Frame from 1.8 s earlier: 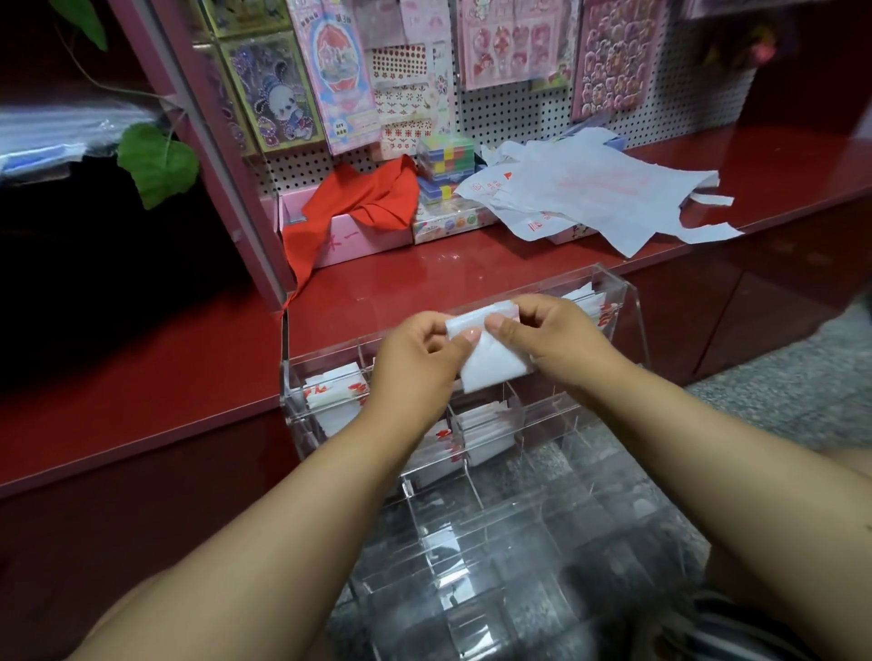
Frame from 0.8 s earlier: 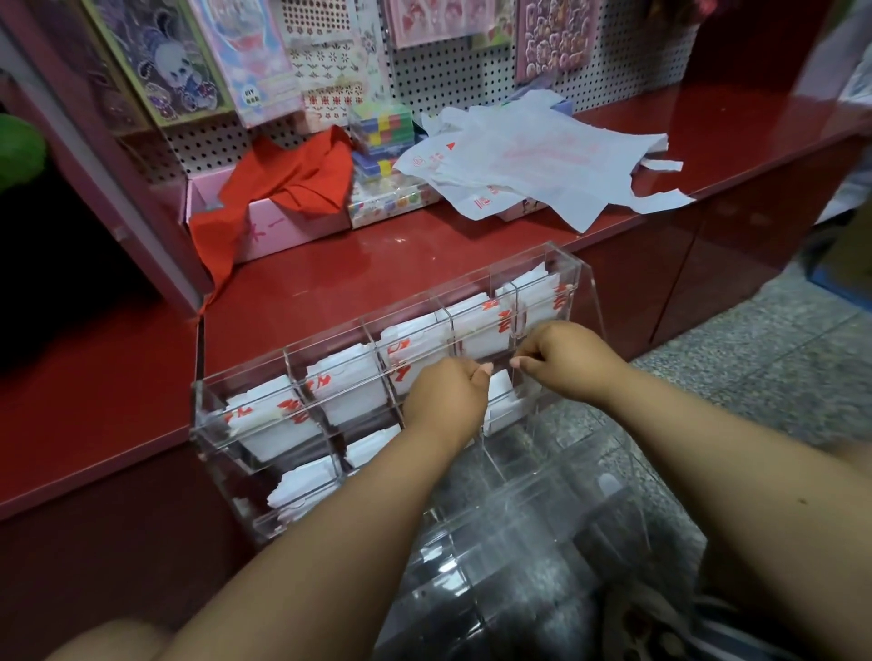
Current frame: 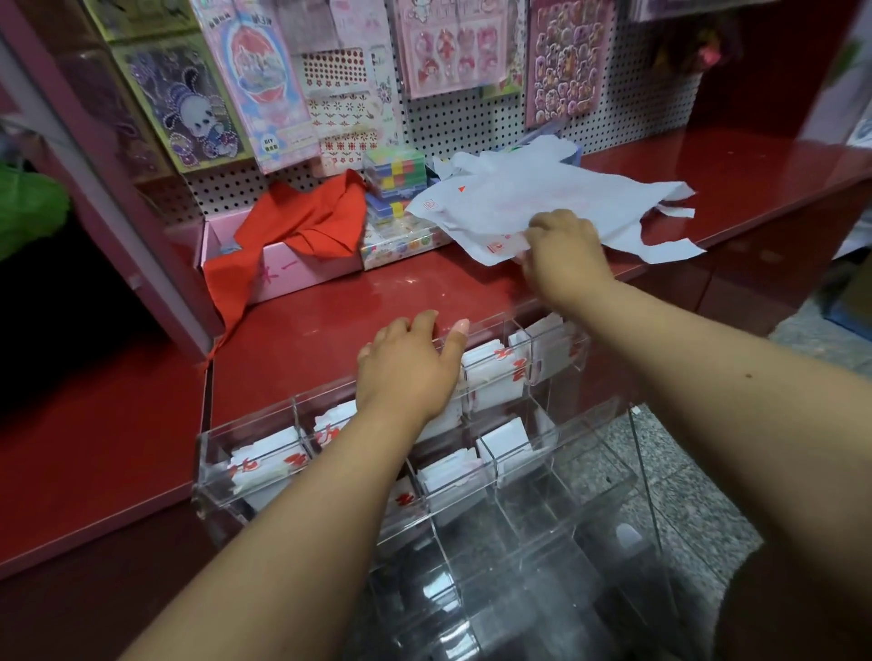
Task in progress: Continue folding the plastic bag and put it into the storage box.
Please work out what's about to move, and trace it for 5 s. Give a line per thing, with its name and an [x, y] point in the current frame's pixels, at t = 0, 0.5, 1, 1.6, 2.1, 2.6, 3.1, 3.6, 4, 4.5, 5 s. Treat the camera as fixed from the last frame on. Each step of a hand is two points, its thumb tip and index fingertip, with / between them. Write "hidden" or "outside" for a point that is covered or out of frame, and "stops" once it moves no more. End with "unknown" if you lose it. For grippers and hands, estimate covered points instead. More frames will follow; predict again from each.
white plastic bag: [559, 199] [467, 346] [382, 448] [358, 449] [331, 422] [331, 429] [322, 420] [305, 436] [318, 467] [387, 385] [394, 501]
left hand: [458, 323]/[433, 311] [362, 365]/[368, 345] [284, 466]/[292, 429] [232, 448]/[227, 422] [142, 393]/[132, 421] [177, 401]/[136, 382] [196, 465]/[194, 421] [122, 396]/[124, 410] [228, 291]/[198, 298] [389, 376]/[388, 401] [350, 361]/[359, 379]
right hand: [527, 247]/[533, 235] [363, 432]/[370, 417] [495, 390]/[534, 360] [492, 364]/[481, 325] [511, 279]/[508, 290] [467, 376]/[476, 334] [460, 390]/[452, 350] [462, 402]/[481, 394] [399, 484]/[389, 444] [404, 371]/[399, 373] [401, 363]/[400, 379]

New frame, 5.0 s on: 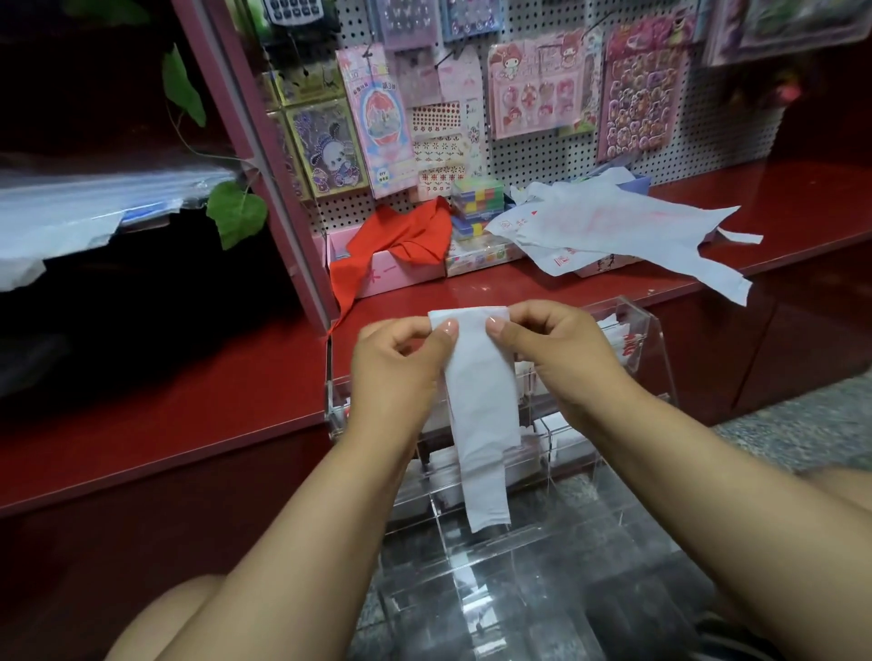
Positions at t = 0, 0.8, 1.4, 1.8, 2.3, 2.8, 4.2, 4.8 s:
white plastic bag: [481, 395] [497, 380] [485, 374] [475, 353] [451, 344] [476, 355] [469, 359] [540, 384]
left hand: [455, 314]/[459, 327] [436, 301]/[468, 312] [446, 322]/[468, 309] [477, 383]/[487, 395] [465, 372]/[465, 378] [471, 389]/[464, 389] [466, 342]/[464, 372] [525, 357]/[525, 363]
right hand: [487, 321]/[486, 330] [492, 336]/[494, 347] [482, 340]/[493, 343] [493, 321]/[506, 316] [497, 317]/[446, 367] [479, 365]/[470, 349] [485, 363]/[501, 379] [548, 355]/[551, 359]

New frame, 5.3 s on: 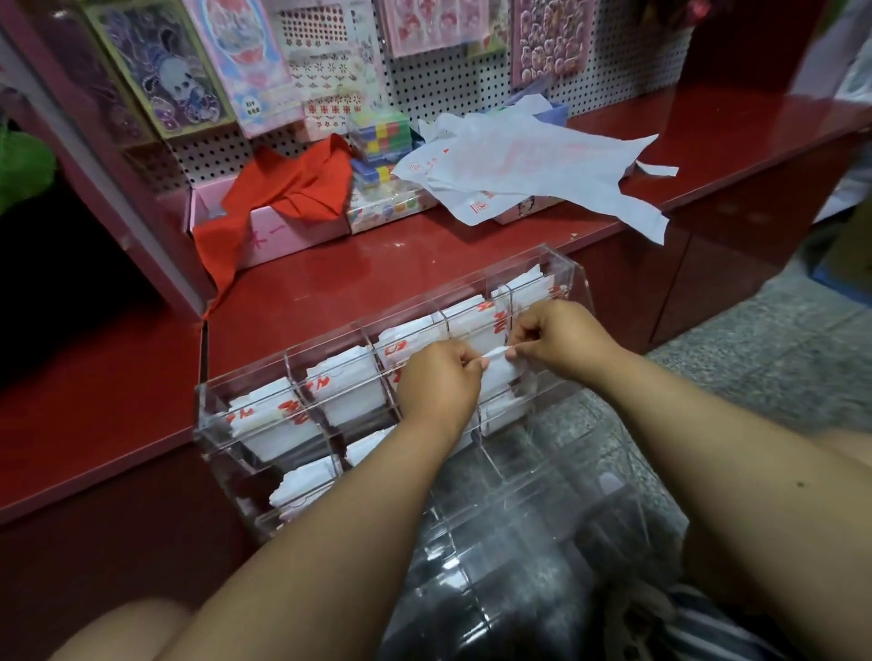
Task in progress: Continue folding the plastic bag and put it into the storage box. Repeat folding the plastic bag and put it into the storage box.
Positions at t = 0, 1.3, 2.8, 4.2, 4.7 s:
white plastic bag: [497, 375] [497, 400] stops
white plastic bag: [542, 159] [530, 155] [319, 341] [274, 420] [262, 439]
left hand: [484, 354]/[481, 369] [409, 296]/[386, 296] [273, 357]/[207, 292] [210, 410]/[202, 367] [208, 421]/[203, 381]
right hand: [508, 356]/[513, 357] [499, 204]/[515, 198] [398, 380]/[366, 358] [414, 354]/[447, 322] [407, 358]/[383, 303]

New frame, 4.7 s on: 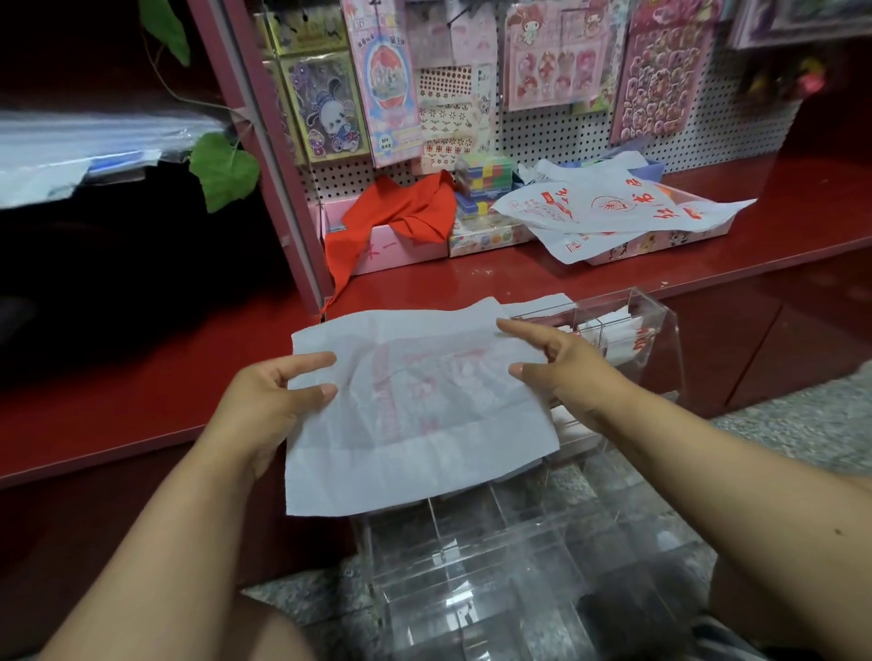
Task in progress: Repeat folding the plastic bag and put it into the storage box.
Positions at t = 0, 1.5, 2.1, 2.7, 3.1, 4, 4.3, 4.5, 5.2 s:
white plastic bag: [420, 402] [428, 375] [412, 395] [409, 383] [399, 424] [436, 369] [461, 363] [471, 379] [475, 383]
left hand: [337, 393]/[337, 359] [313, 329]/[290, 321] [322, 395]/[326, 375] [303, 413]/[310, 373] [288, 366]/[291, 364] [423, 330]/[431, 344] [445, 341]/[447, 353] [448, 322]/[455, 329] [422, 298]/[456, 313]
right hand: [505, 370]/[493, 318] [507, 346]/[529, 325] [500, 400]/[491, 382] [516, 371]/[509, 333] [514, 449]/[519, 458] [456, 391]/[450, 392] [473, 335]/[471, 345] [475, 309]/[477, 321] [479, 321]/[491, 334]

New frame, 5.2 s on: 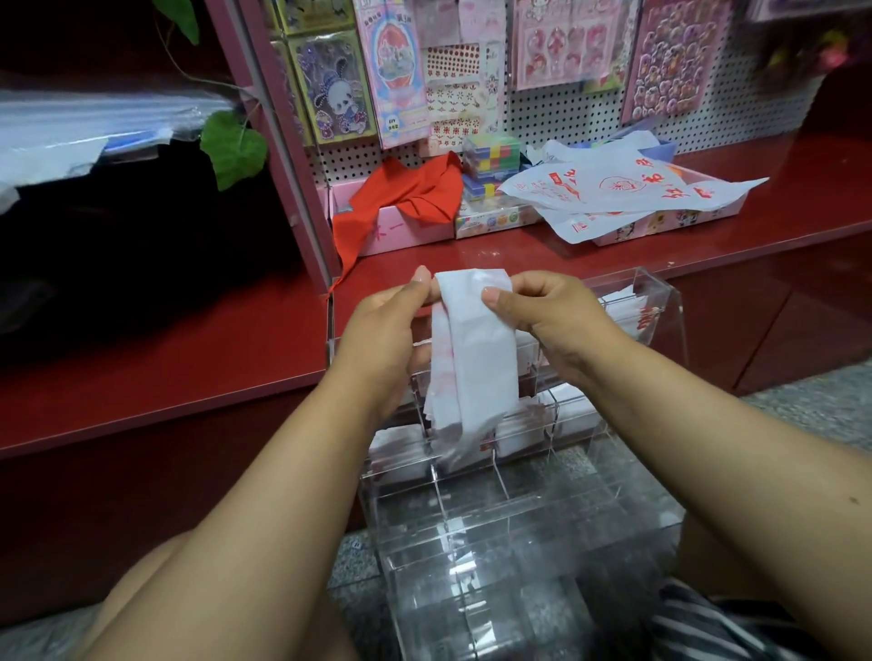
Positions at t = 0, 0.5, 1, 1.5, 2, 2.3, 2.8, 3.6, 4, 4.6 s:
white plastic bag: [476, 354] [476, 348] [416, 281] [446, 269] [465, 273] [451, 297] [460, 317] [464, 333] [468, 313] [493, 334]
left hand: [425, 272]/[458, 287] [456, 328]/[464, 282] [409, 285]/[418, 277] [438, 284]/[448, 276] [446, 282]/[427, 281] [443, 302]/[429, 321] [453, 340]/[460, 347] [458, 346]/[468, 361] [463, 336]/[462, 363] [482, 339]/[463, 377]
right hand: [480, 295]/[492, 306] [473, 300]/[488, 293] [471, 281]/[462, 298] [497, 240]/[469, 308] [475, 285]/[470, 252] [459, 310]/[463, 248] [475, 347]/[481, 351] [484, 352]/[495, 353] [495, 327]/[513, 335] [505, 321]/[530, 306]

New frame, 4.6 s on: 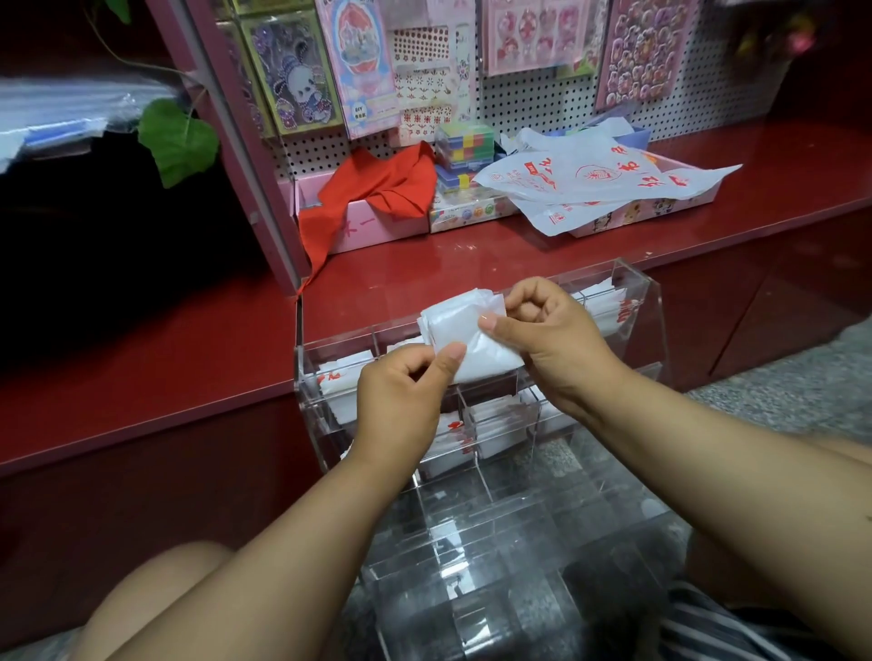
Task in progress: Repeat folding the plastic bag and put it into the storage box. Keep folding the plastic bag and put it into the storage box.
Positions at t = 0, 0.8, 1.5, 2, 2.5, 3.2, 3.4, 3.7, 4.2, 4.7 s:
white plastic bag: [470, 337] [549, 348] [555, 376] [563, 403] [557, 396] stops
white plastic bag with red print: [599, 174] [599, 174] [599, 174] [599, 174] [599, 174] [600, 170] [594, 172] [516, 213] [424, 341] [426, 387]
left hand: [458, 343]/[441, 383] [538, 335]/[532, 337] [541, 357]/[537, 362] [557, 371]/[531, 399] [486, 279]/[465, 282] [492, 290]/[465, 285] [485, 276]/[459, 274] [361, 232]/[380, 232] [351, 357]/[359, 336] [324, 414]/[346, 375]
right hand: [482, 322]/[508, 306] [563, 329]/[567, 325] [570, 356]/[571, 350] [568, 380]/[569, 380] [560, 252]/[575, 262] [559, 202]/[579, 190] [547, 178]/[555, 157] [467, 293]/[455, 260] [426, 376]/[423, 384] [508, 341]/[520, 314]

